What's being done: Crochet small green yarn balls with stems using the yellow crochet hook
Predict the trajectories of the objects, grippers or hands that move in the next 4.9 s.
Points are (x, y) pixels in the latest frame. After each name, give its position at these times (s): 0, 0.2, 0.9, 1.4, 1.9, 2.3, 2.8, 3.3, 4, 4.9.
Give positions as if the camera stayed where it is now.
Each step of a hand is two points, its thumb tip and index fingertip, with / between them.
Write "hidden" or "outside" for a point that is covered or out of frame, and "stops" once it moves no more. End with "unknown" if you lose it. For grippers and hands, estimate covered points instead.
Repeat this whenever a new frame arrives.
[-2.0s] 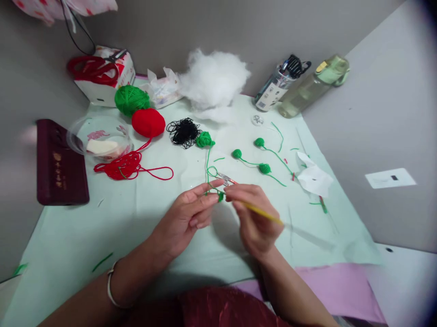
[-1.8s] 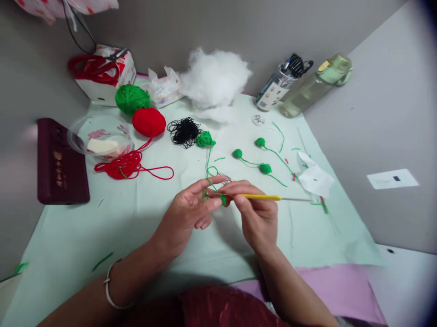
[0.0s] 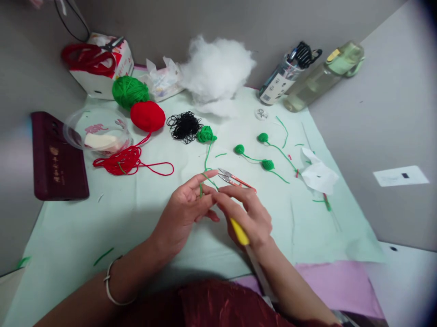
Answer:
yellow crochet hook: (241, 234) (283, 198) (265, 195) (264, 193) (234, 238) (266, 198) (266, 193) (263, 188) (264, 186) (277, 209)
left hand: (224, 191)/(219, 173) (222, 189)/(224, 178) (223, 190)/(221, 174) (226, 197)/(228, 176) (224, 193)/(222, 174) (227, 195)/(228, 180) (222, 191)/(225, 178) (217, 186)/(216, 171) (221, 190)/(217, 172) (216, 185)/(213, 171)
right hand: (225, 206)/(212, 200) (250, 193)/(235, 189) (238, 190)/(226, 191) (237, 191)/(225, 192) (223, 207)/(209, 201) (235, 192)/(222, 190) (241, 190)/(231, 189) (240, 187)/(232, 186) (243, 186)/(234, 188) (243, 199)/(229, 197)

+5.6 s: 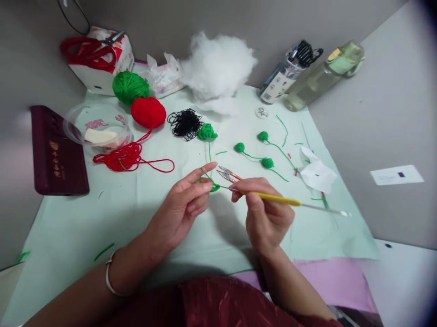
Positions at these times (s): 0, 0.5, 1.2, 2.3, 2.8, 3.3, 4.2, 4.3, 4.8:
yellow crochet hook: (277, 199) (279, 187) (264, 179) (273, 182) (273, 194) (262, 194) (266, 181) (267, 183) (264, 174)
small green crochet piece: (214, 188) (216, 187) (218, 192) (215, 186) (217, 192) (221, 193) (222, 189) (223, 191) (218, 190)
left hand: (218, 184)/(220, 168) (217, 185)/(224, 170) (219, 187)/(222, 169) (216, 184)/(219, 168) (221, 186)/(221, 168) (227, 190)/(226, 173) (224, 185)/(225, 170) (226, 186)/(224, 168) (222, 186)/(225, 169)
right hand: (245, 191)/(232, 186) (255, 183)/(242, 183) (246, 180)/(234, 184) (251, 181)/(236, 180) (239, 191)/(227, 184) (235, 187)/(222, 184) (244, 182)/(233, 181) (242, 183)/(232, 181) (251, 173)/(239, 180)

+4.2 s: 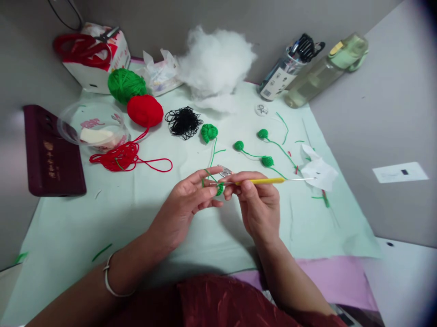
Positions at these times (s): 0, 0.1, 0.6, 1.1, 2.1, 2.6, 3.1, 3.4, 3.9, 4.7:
yellow crochet hook: (265, 181) (266, 183) (263, 174) (270, 201) (265, 185) (232, 229) (253, 213) (269, 181) (262, 214) (276, 187)
right hand: (242, 181)/(231, 180) (241, 183)/(230, 180) (249, 173)/(238, 179) (235, 193)/(222, 189) (240, 183)/(227, 184) (223, 201)/(208, 197) (226, 193)/(214, 186) (246, 181)/(232, 182) (229, 197)/(219, 189) (248, 183)/(237, 179)

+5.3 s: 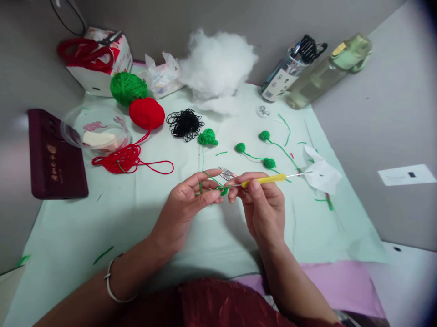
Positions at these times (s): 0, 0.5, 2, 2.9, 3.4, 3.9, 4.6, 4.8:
yellow crochet hook: (266, 180) (278, 193) (278, 192) (275, 220) (271, 217) (262, 237) (272, 208) (270, 194)
small green crochet piece: (223, 192) (221, 191) (221, 193) (217, 191) (217, 188) (214, 188) (214, 193) (211, 193)
left hand: (225, 188)/(223, 172) (221, 188)/(218, 174) (224, 191)/(222, 178) (215, 191)/(221, 181) (220, 187)/(215, 171) (218, 190)/(214, 172) (218, 196)/(213, 163) (215, 194)/(211, 164)
right hand: (252, 179)/(239, 181) (249, 190)/(238, 187) (251, 190)/(237, 188) (237, 203)/(226, 197) (236, 199)/(226, 195) (228, 207)/(219, 197) (241, 197)/(228, 193) (246, 191)/(234, 189)

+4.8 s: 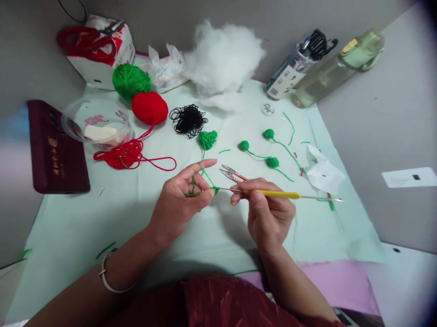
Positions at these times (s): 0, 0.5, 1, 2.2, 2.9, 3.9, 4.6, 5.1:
yellow crochet hook: (277, 193) (272, 193) (266, 177) (272, 185) (274, 184) (284, 187) (283, 191) (269, 216)
small green crochet piece: (215, 191) (225, 192) (222, 197) (222, 189) (228, 194) (221, 190) (222, 190) (228, 200)
left hand: (219, 192)/(215, 161) (228, 194)/(221, 162) (229, 195)/(232, 175) (227, 186)/(223, 166) (231, 193)/(230, 177) (226, 185)/(224, 182) (226, 186)/(224, 183) (235, 194)/(227, 168)
right hand: (252, 190)/(239, 187) (244, 191)/(235, 188) (256, 177)/(243, 185) (245, 181)/(237, 178) (247, 181)/(239, 178) (259, 183)/(248, 182) (254, 184)/(242, 184) (234, 199)/(223, 192)

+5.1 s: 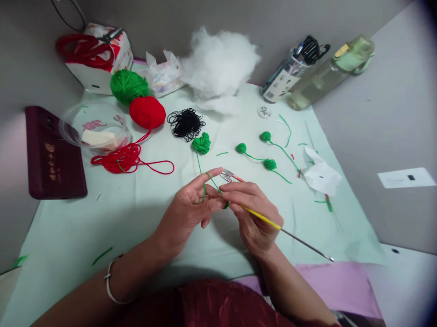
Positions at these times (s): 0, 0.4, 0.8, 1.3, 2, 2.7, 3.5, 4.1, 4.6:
yellow crochet hook: (265, 219) (268, 182) (281, 197) (237, 243) (266, 197) (267, 189) (274, 184) (283, 219) (281, 194)
small green crochet piece: (225, 203) (224, 194) (220, 195) (223, 196) (225, 194) (223, 193) (221, 195) (219, 194) (220, 192)
left hand: (232, 198)/(224, 171) (228, 193)/(222, 174) (223, 192)/(220, 174) (230, 198)/(223, 172) (230, 195)/(228, 176) (227, 192)/(225, 177) (224, 191)/(225, 178) (222, 193)/(223, 182) (223, 187)/(221, 169)
right hand: (231, 203)/(220, 196) (251, 182)/(239, 185) (252, 193)/(238, 192) (226, 206)/(212, 202) (237, 192)/(226, 190) (241, 187)/(231, 185) (253, 185)/(242, 187) (242, 203)/(234, 198) (250, 191)/(240, 188)

